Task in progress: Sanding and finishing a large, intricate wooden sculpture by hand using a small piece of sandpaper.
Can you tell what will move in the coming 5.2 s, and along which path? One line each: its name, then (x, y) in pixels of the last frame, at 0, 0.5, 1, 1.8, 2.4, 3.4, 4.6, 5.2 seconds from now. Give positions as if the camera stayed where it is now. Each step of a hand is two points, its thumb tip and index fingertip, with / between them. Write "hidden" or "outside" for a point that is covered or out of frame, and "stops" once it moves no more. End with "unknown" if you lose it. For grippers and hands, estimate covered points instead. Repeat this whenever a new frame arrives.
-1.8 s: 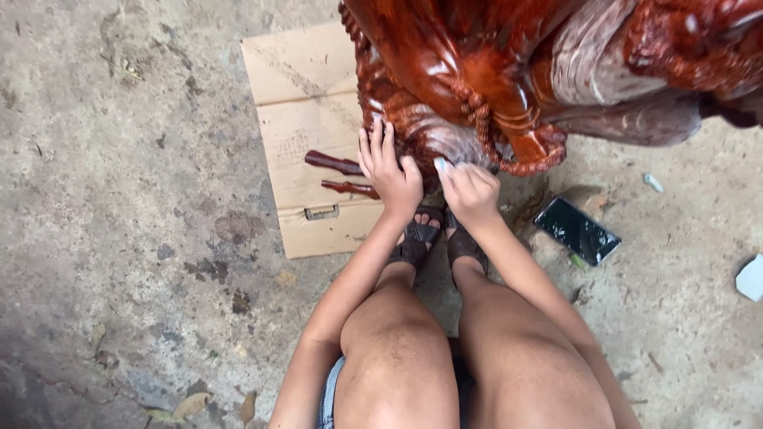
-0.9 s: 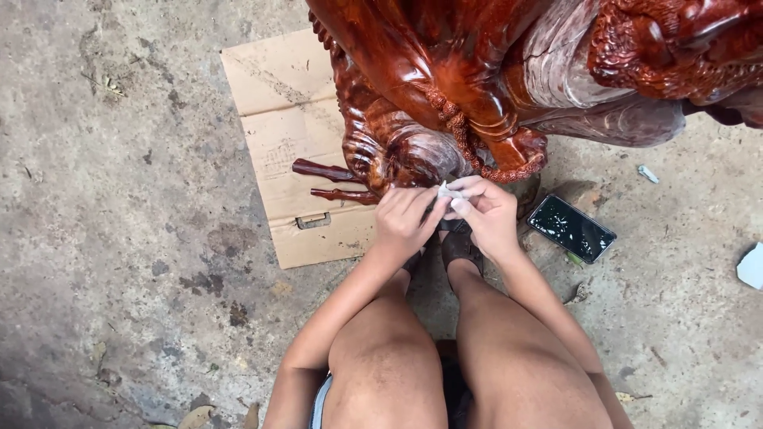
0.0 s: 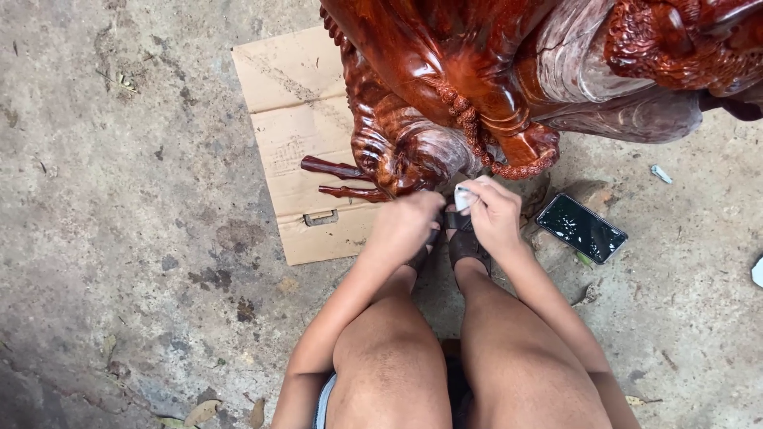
small folded pale blue sandpaper: (463, 199) (433, 150) (440, 173) (450, 188) (447, 171) (444, 172) (455, 168) (447, 166)
left hand: (437, 219)/(437, 206) (394, 161)/(370, 132) (386, 157)/(368, 132) stops
right hand: (468, 189)/(457, 189) (432, 157)/(436, 161) (440, 179)/(451, 190) (455, 187)/(456, 197) (446, 167)/(452, 187) (444, 172)/(450, 185) (454, 171)/(459, 168) (446, 167)/(450, 178)

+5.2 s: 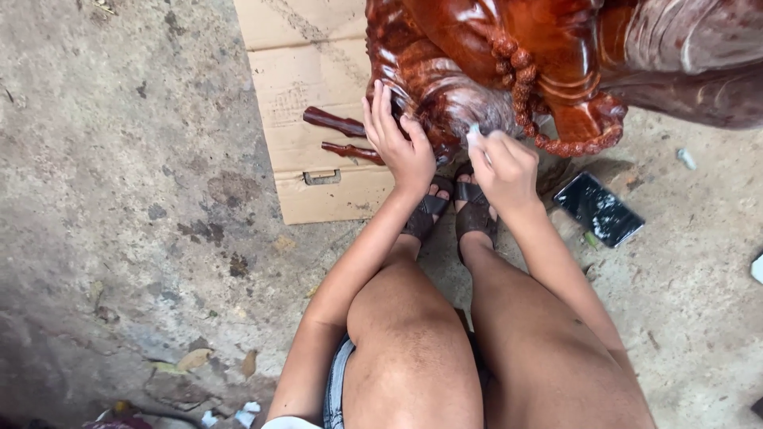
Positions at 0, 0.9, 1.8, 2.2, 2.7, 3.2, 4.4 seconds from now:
small folded pale blue sandpaper: (475, 133) (439, 97) (484, 119) (479, 110) (471, 132) (434, 152) (456, 180)
left hand: (403, 119)/(386, 87) (404, 120)/(387, 87) (401, 122)/(391, 87) (397, 122)/(385, 88) (417, 132)/(411, 111) (443, 169)/(448, 142) (460, 183)/(452, 193)
right hand: (473, 135)/(476, 148) (436, 108)/(444, 117) (492, 128)/(490, 121) (489, 120)/(484, 112) (476, 137)/(471, 130) (444, 172)/(440, 148) (466, 182)/(464, 187)

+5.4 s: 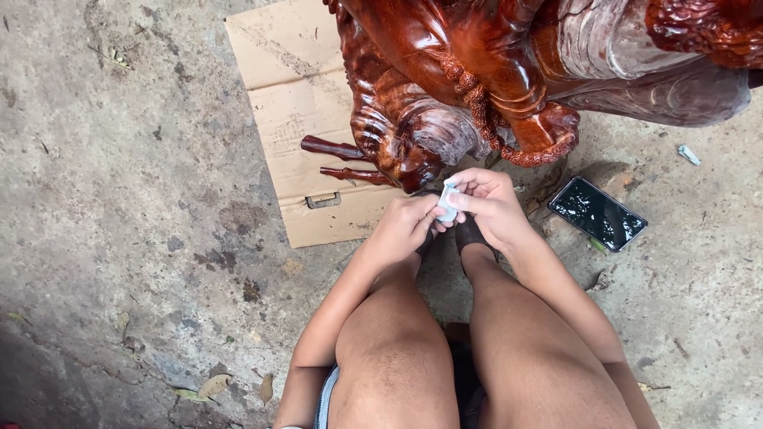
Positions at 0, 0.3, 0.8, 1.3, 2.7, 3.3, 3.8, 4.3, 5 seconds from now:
small folded pale blue sandpaper: (448, 203) (449, 202) (428, 180) (415, 135) (412, 129) (415, 126) (411, 133) (425, 125) (432, 121)
left hand: (452, 207)/(444, 226) (446, 212)/(448, 185) (427, 181)/(426, 170) (407, 136)/(411, 133) (407, 139)/(412, 128) (409, 132)/(412, 123) (407, 141)/(412, 130) (421, 129)/(422, 118) (430, 131)/(430, 121)
right hand: (447, 198)/(449, 183) (452, 184)/(459, 177) (426, 197)/(432, 196) (431, 194)/(425, 188) (442, 188)/(435, 185) (450, 183)/(441, 181) (450, 186)/(439, 183) (442, 192)/(431, 188) (458, 184)/(450, 183)

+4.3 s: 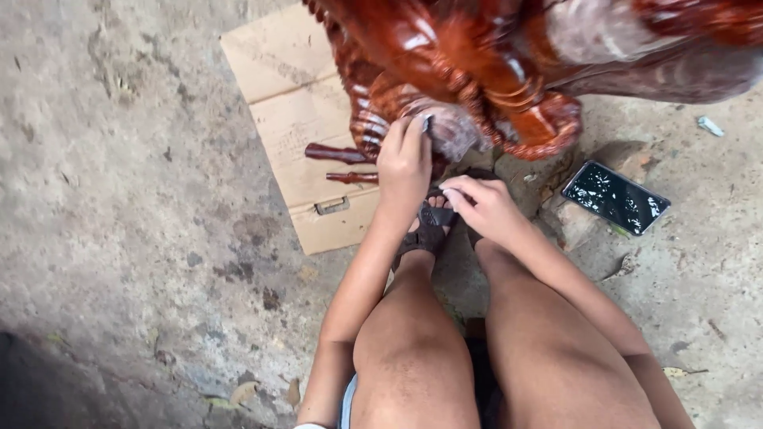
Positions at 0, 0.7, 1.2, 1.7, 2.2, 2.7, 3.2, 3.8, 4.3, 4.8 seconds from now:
small folded pale blue sandpaper: (427, 123) (434, 119) (433, 123) (441, 125) (473, 176) (490, 171) (475, 155) (472, 158) (435, 114) (442, 116)
left hand: (423, 127)/(423, 117) (432, 129)/(431, 119) (435, 133)/(435, 122) (439, 140)/(438, 126) (466, 191)/(466, 189) (438, 186)/(439, 171) (433, 189)/(421, 156) (434, 196)/(426, 162) stops
right hand: (449, 189)/(438, 186) (466, 180)/(457, 180) (470, 179)/(463, 178) (481, 176)/(475, 175) (477, 180)/(468, 173) (488, 168)/(483, 164) (472, 148)/(472, 148) (473, 155)/(470, 155) (442, 126)/(437, 123) (456, 131)/(443, 128)

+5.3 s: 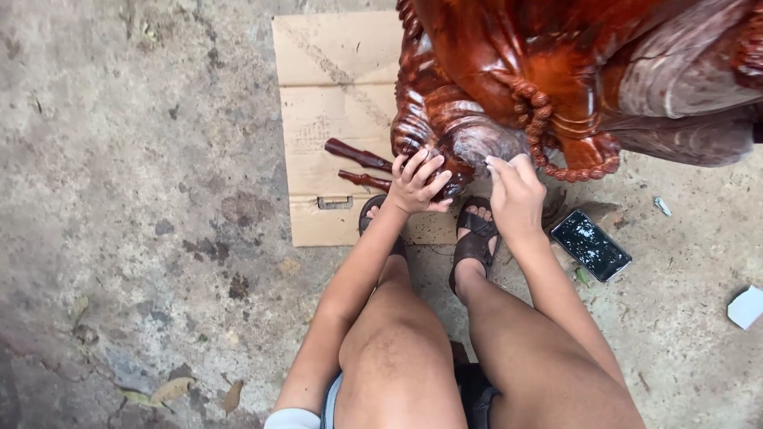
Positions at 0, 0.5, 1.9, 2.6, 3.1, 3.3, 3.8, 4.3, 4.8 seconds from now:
small folded pale blue sandpaper: (491, 164) (458, 149) (497, 160) (457, 145) (469, 136) (462, 139) (476, 142) (490, 148) (480, 150)
right hand: (495, 166)/(489, 164) (457, 154)/(457, 159) (491, 157)/(499, 157) (468, 148)/(454, 146) (483, 138)/(471, 140) (477, 134)/(462, 138) (492, 144)/(475, 147) (505, 152)/(486, 153) (496, 151)/(479, 155)

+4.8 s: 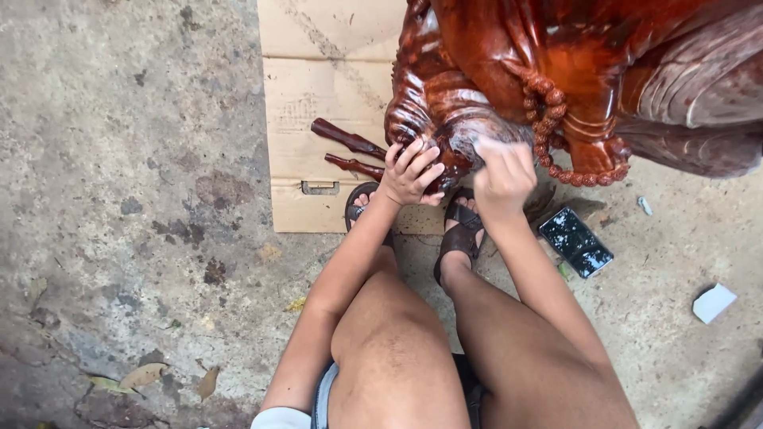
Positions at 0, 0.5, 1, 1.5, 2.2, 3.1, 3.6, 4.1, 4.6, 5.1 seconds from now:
small folded pale blue sandpaper: (479, 145) (490, 144) (492, 167) (506, 144) (488, 151) (488, 133) (498, 145) (482, 135) (462, 132) (459, 127)
right hand: (496, 148)/(478, 151) (504, 151)/(486, 150) (508, 171)/(486, 171) (507, 148)/(497, 153) (499, 155)/(490, 155) (490, 140)/(489, 139) (502, 154)/(499, 155) (486, 140)/(478, 133) (470, 142)/(459, 135) (468, 137)/(457, 129)

